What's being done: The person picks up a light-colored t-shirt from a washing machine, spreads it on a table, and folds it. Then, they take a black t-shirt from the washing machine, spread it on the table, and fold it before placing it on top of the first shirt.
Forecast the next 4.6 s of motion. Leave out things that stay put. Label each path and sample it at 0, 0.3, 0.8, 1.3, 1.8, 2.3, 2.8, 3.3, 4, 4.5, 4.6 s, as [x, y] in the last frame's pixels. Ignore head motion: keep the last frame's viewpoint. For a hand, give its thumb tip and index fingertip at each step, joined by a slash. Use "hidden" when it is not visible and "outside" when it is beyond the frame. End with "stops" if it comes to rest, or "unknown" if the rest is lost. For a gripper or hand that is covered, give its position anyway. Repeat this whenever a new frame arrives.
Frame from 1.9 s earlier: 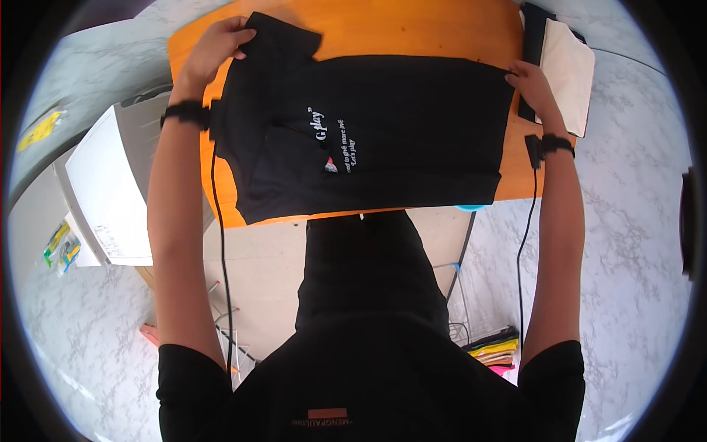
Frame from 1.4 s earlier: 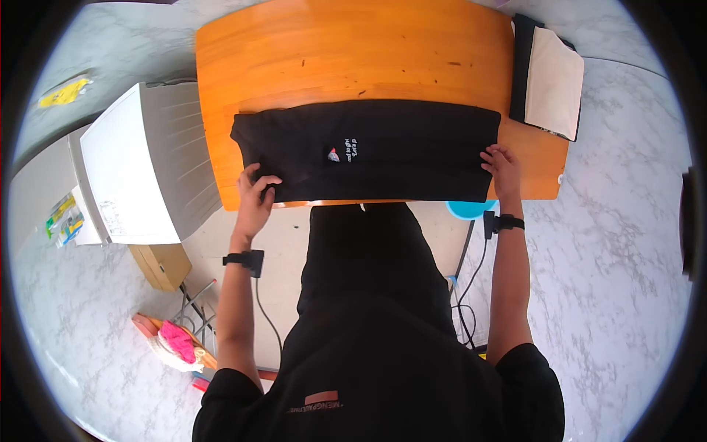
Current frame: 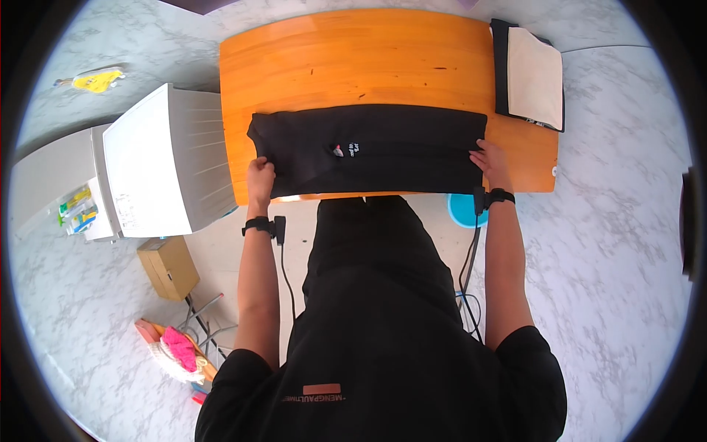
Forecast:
black printed t-shirt: [372, 148] [372, 148] [372, 146] [370, 143] [371, 141] [369, 143] [369, 144] [370, 142] [364, 141] [360, 122] [362, 123]
left hand: [272, 163]/[266, 157] [259, 118]/[260, 127] [258, 114]/[260, 119] [259, 110]/[260, 112] [261, 111]/[259, 111] [265, 117]/[261, 117] [259, 104]/[258, 116] [261, 115]/[256, 112] [295, 159]/[285, 124] [253, 135]/[248, 119] [245, 126]/[242, 110]
right hand: [477, 140]/[477, 139] [482, 127]/[483, 133] [480, 117]/[480, 118] [479, 108]/[479, 113] [476, 110]/[487, 105] [477, 117]/[487, 106] [477, 118]/[486, 111] [482, 123]/[488, 113] [429, 166]/[432, 115] [431, 108]/[422, 76] [401, 107]/[387, 78]

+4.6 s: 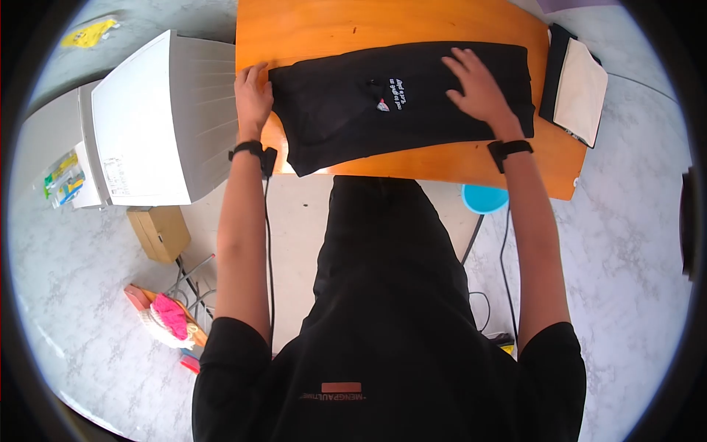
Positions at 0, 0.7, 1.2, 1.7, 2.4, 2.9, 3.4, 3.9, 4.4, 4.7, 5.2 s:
black printed t-shirt: [404, 97] [400, 94] [396, 96] [395, 97] [399, 95] [399, 95] [400, 96] [403, 95] [417, 91] [410, 86] [425, 80]
left hand: [264, 82]/[263, 63] [272, 87]/[275, 72] [273, 87]/[276, 72] [273, 80]/[276, 72] [312, 106]/[324, 110] [323, 111]/[327, 102] [302, 125]/[296, 113] [343, 111]/[330, 75] [336, 123]/[323, 84] unknown
right hand: [452, 89]/[445, 56] [360, 118]/[351, 112] [313, 121]/[310, 117] [333, 122]/[328, 118] [322, 135]/[312, 127] [368, 109]/[359, 89] [383, 116]/[373, 106] [377, 111]/[370, 80] [483, 112]/[514, 85] [507, 101]/[522, 81] [509, 59]/[509, 47]

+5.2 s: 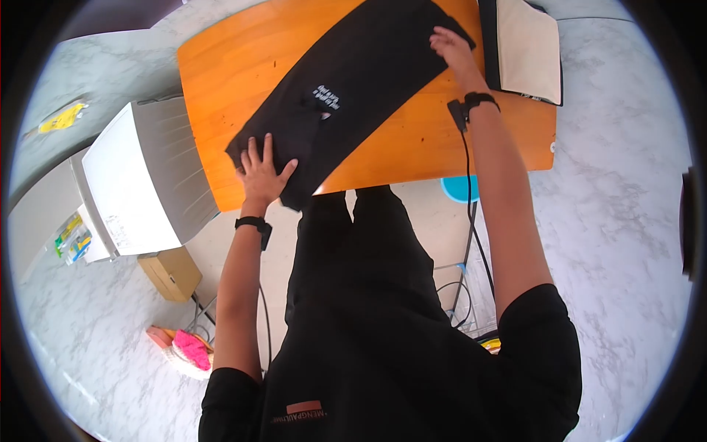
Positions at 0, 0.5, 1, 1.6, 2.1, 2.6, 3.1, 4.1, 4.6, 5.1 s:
black printed t-shirt: [348, 91] [345, 88] [330, 106] [303, 151] [319, 123] [354, 74] [352, 74] [339, 114] [339, 130] [459, 164]
left hand: [294, 162]/[267, 135] [261, 143]/[252, 132] [252, 152]/[259, 144] [226, 208]/[243, 202] [240, 116]/[251, 117] [333, 14]/[332, 17] [321, 18]/[322, 18] [290, 138]/[284, 135] [290, 146]/[291, 143] [386, 129]/[390, 123]
right hand: [434, 39]/[433, 27] [374, 190]/[370, 186] [315, 217]/[314, 196] [318, 246]/[313, 237] [362, 181]/[358, 171] [428, 59]/[424, 66] [425, 70]/[421, 78] [363, 172]/[366, 178] [357, 181]/[362, 172] [518, 171]/[512, 152]

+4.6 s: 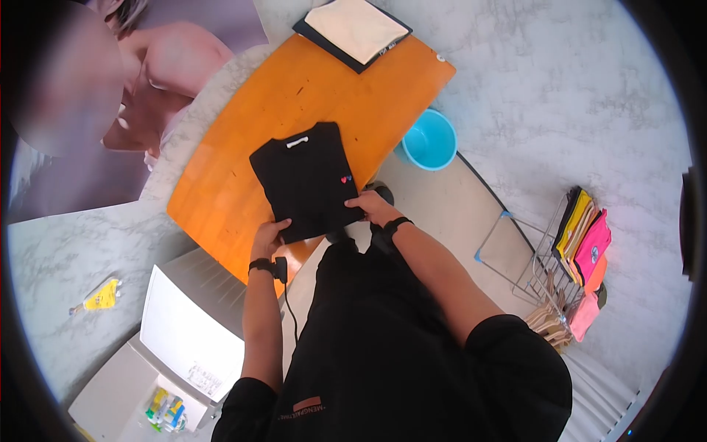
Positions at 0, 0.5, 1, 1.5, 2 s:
black printed t-shirt: [308, 182] [352, 115] outside [353, 29] [353, 28]
left hand: [287, 216]/[287, 216] [295, 131]/[298, 130] outside [354, 56]/[351, 61] [357, 64]/[349, 69]
right hand: [346, 202]/[347, 197] [392, 85]/[380, 83] outside [400, 33]/[400, 36] [402, 33]/[405, 31]

